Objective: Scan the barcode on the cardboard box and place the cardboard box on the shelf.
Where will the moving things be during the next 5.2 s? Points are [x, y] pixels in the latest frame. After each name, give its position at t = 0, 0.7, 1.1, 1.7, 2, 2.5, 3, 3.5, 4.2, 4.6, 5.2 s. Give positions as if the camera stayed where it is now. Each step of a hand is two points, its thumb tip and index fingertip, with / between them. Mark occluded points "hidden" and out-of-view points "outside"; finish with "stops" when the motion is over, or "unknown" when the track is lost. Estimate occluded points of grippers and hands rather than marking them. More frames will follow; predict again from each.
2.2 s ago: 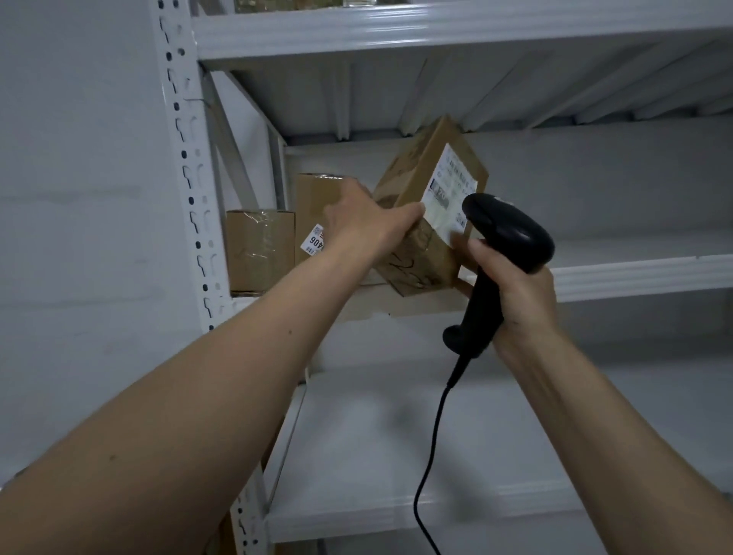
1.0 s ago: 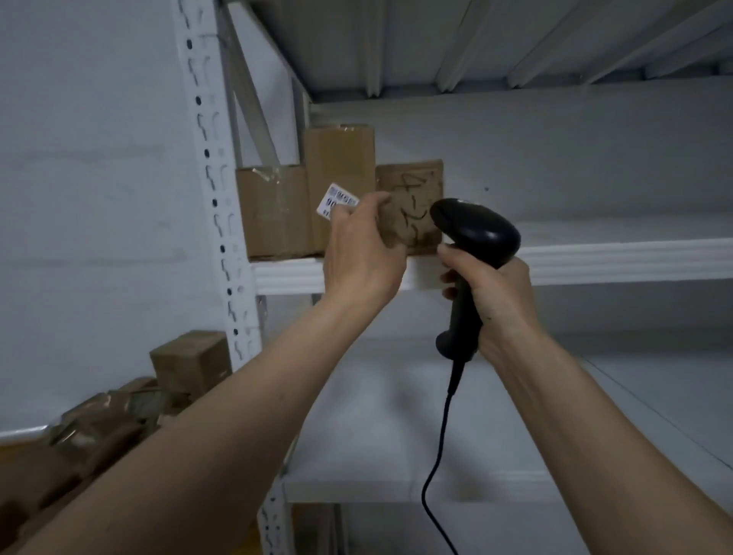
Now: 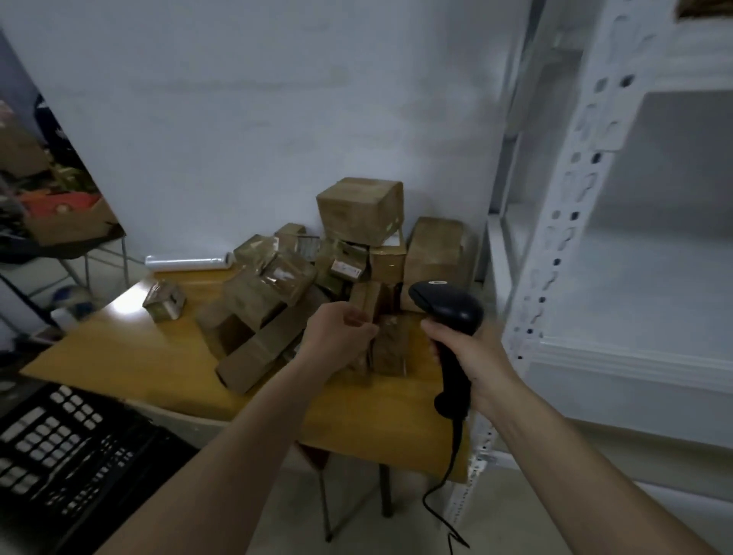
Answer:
black corded barcode scanner: [450, 334] [365, 344] [388, 332] [411, 333] [386, 336] [366, 332] [363, 299] [334, 270] [328, 289] [369, 330] [702, 425]
large flat cardboard box with 070 label: [366, 307] [366, 307] [366, 307] [356, 315] [340, 329] [330, 328] [332, 302] [322, 232] [339, 259] [397, 323] [600, 377]
left hand: [376, 322]/[370, 316] [307, 358]/[304, 351] [355, 337]/[338, 322] [361, 347]/[342, 330] [335, 342]/[318, 344] [286, 351]/[294, 337] [294, 325]/[302, 306] [287, 260]/[287, 242] [286, 285]/[299, 262] [319, 335]/[346, 301] [586, 391]/[563, 342]
right hand: [417, 323]/[423, 323] [342, 336]/[349, 335] [368, 323]/[372, 325] [391, 325]/[395, 330] [368, 328]/[373, 332] [342, 321]/[358, 325] [343, 288]/[358, 285] [311, 268]/[316, 279] [306, 284]/[314, 276] [343, 316]/[367, 304] [647, 392]/[670, 375]

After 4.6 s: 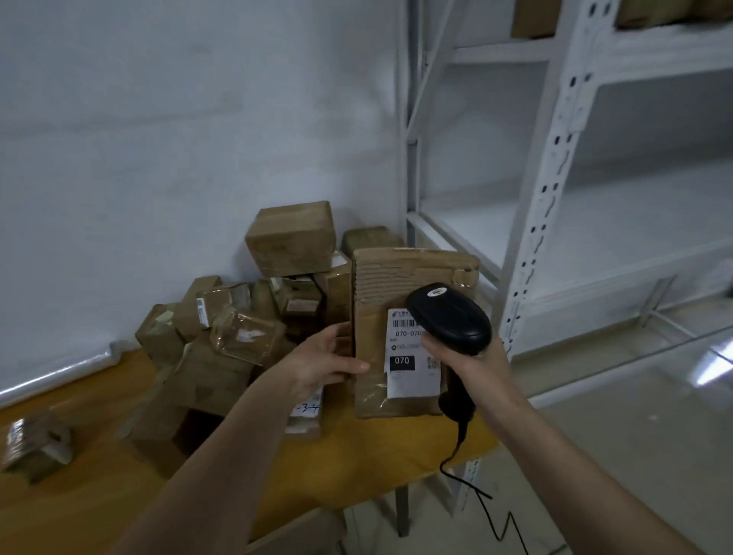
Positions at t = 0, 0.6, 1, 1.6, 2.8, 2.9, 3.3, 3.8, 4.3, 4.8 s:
black corded barcode scanner: [454, 340] [711, 303] outside [648, 250] [672, 249] [670, 259] [572, 314] [422, 330] [337, 343] [308, 317]
large flat cardboard box with 070 label: [410, 332] [593, 306] [578, 247] [533, 232] [518, 227] stops
left hand: [372, 372]/[363, 329] [634, 313]/[587, 286] [655, 221]/[614, 233] [637, 223]/[571, 202] [572, 252]/[569, 249] [563, 268]/[568, 267] [481, 328]/[481, 327] [334, 361]/[333, 353] [260, 365]/[219, 354] [246, 306]/[196, 344]
right hand: [418, 338]/[435, 316] [674, 295]/[675, 279] [709, 264]/[711, 255] [632, 238]/[616, 240] [644, 245]/[651, 252] [642, 259]/[650, 263] [549, 319]/[551, 326] [397, 335]/[402, 340] [309, 345]/[317, 344] [283, 310]/[291, 307]

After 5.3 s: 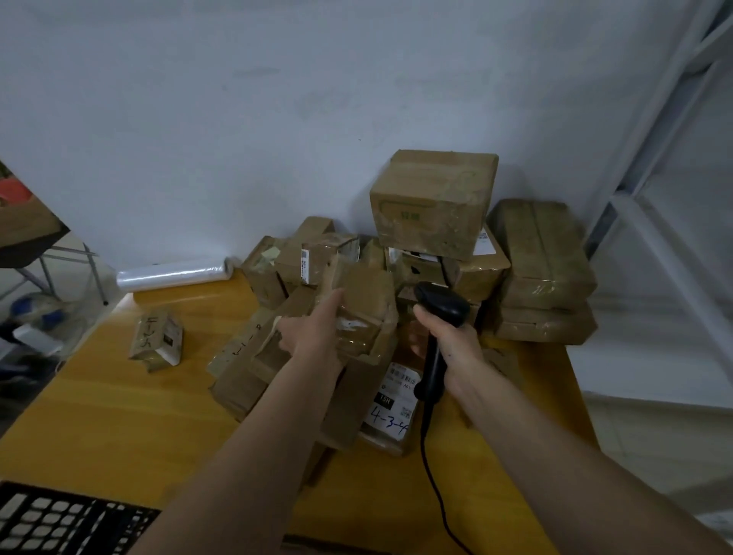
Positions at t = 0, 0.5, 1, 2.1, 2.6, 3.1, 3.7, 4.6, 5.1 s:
black corded barcode scanner: [439, 332] [444, 331] [441, 311] [491, 387] [554, 495] outside hidden hidden hidden
taped cardboard box with 150 label: [360, 309] [383, 296] [397, 291] [395, 305] [417, 322] [509, 389] outside hidden hidden
left hand: [345, 289]/[300, 319] [359, 297]/[335, 320] [385, 300]/[364, 291] [406, 375]/[386, 318] [414, 402]/[397, 333] [532, 513]/[486, 408] unknown
right hand: [412, 312]/[420, 314] [404, 300]/[420, 305] [395, 342]/[437, 304] [434, 379]/[452, 380] [501, 478]/[504, 501] outside unknown

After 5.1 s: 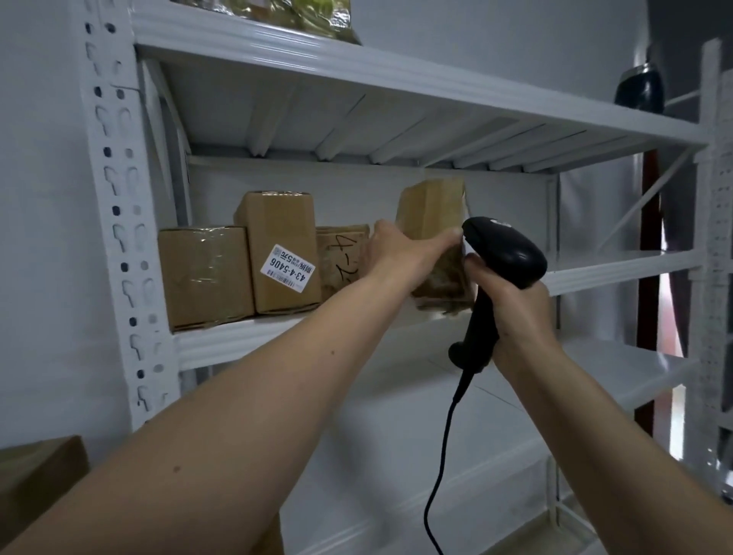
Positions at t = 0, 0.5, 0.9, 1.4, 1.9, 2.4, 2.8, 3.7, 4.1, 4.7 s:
black corded barcode scanner: [495, 280] [461, 255] [442, 260] [461, 281] [385, 438] outside outside outside outside outside
taped cardboard box with 150 label: [435, 243] [407, 253] [391, 257] [406, 260] [406, 260] hidden hidden hidden hidden hidden
left hand: [462, 225]/[400, 228] [403, 223]/[391, 210] [380, 232]/[373, 212] [388, 254]/[405, 242] [335, 442]/[358, 428] outside outside outside outside outside
right hand: [462, 262]/[473, 252] [436, 239]/[434, 242] [416, 244]/[419, 244] [435, 269]/[442, 268] [360, 444]/[360, 439] outside outside outside outside outside

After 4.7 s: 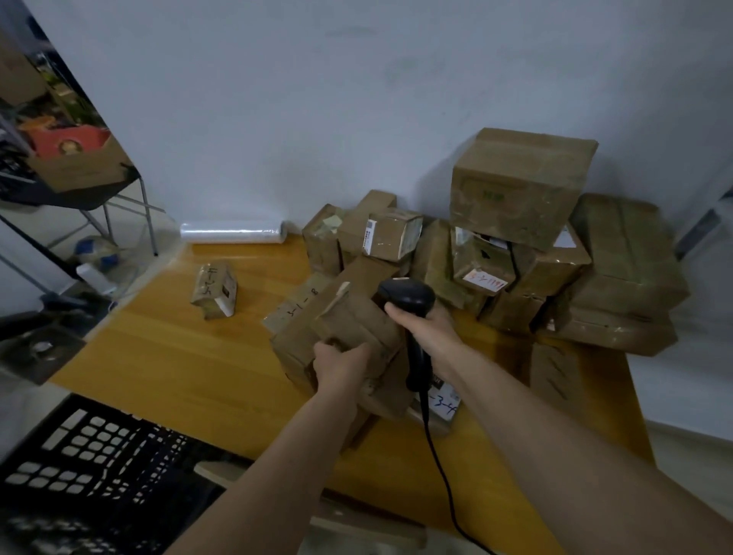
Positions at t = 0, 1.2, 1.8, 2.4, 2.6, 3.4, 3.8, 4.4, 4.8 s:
black corded barcode scanner: [411, 323] [472, 331] [511, 321] [493, 358] [487, 368] [610, 482] outside hidden hidden
small cardboard box with 070 label: [357, 328] [401, 280] [429, 346] [412, 285] [404, 275] [470, 311] [593, 380] outside outside
left hand: [365, 342]/[327, 342] [412, 299]/[416, 304] [415, 369]/[404, 306] [410, 324]/[404, 286] [404, 311]/[396, 275] [478, 364]/[450, 297] [627, 470]/[570, 370] outside unknown
right hand: [382, 301]/[397, 298] [439, 300]/[448, 297] [459, 355]/[473, 323] [444, 343]/[453, 369] [439, 355]/[446, 381] [533, 445]/[543, 485] outside unknown

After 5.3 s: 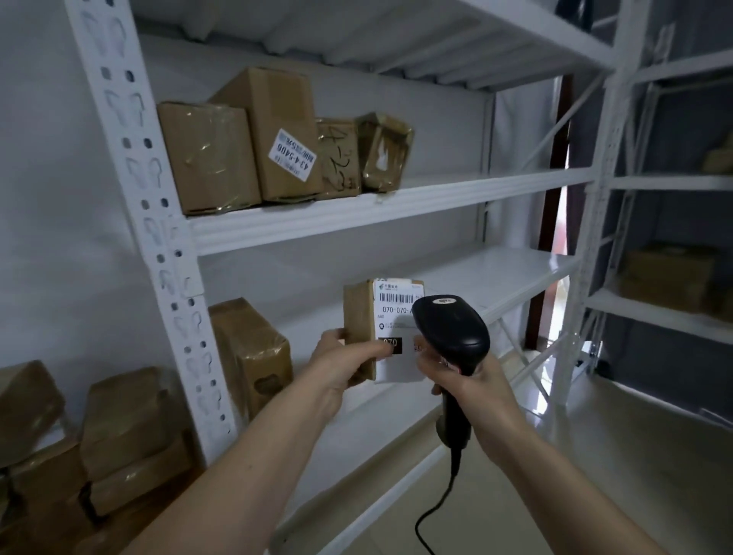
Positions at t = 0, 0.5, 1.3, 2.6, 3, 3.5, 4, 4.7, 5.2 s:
black corded barcode scanner: [452, 355] [482, 253] [478, 160] [423, 264] [358, 356] [192, 519] outside [148, 537] [164, 521]
small cardboard box with 070 label: [385, 330] [429, 211] [425, 152] [398, 170] [398, 170] hidden hidden hidden hidden
left hand: [391, 351]/[364, 336] [447, 241]/[420, 221] [452, 162]/[432, 152] [389, 274]/[373, 260] [321, 374]/[316, 369] outside outside outside [140, 546]/outside
right hand: [417, 360]/[421, 342] [447, 256]/[457, 244] [455, 156]/[457, 154] [402, 271]/[405, 261] [338, 373]/[335, 362] outside/[148, 539] outside outside/[119, 551] [133, 538]/[141, 531]

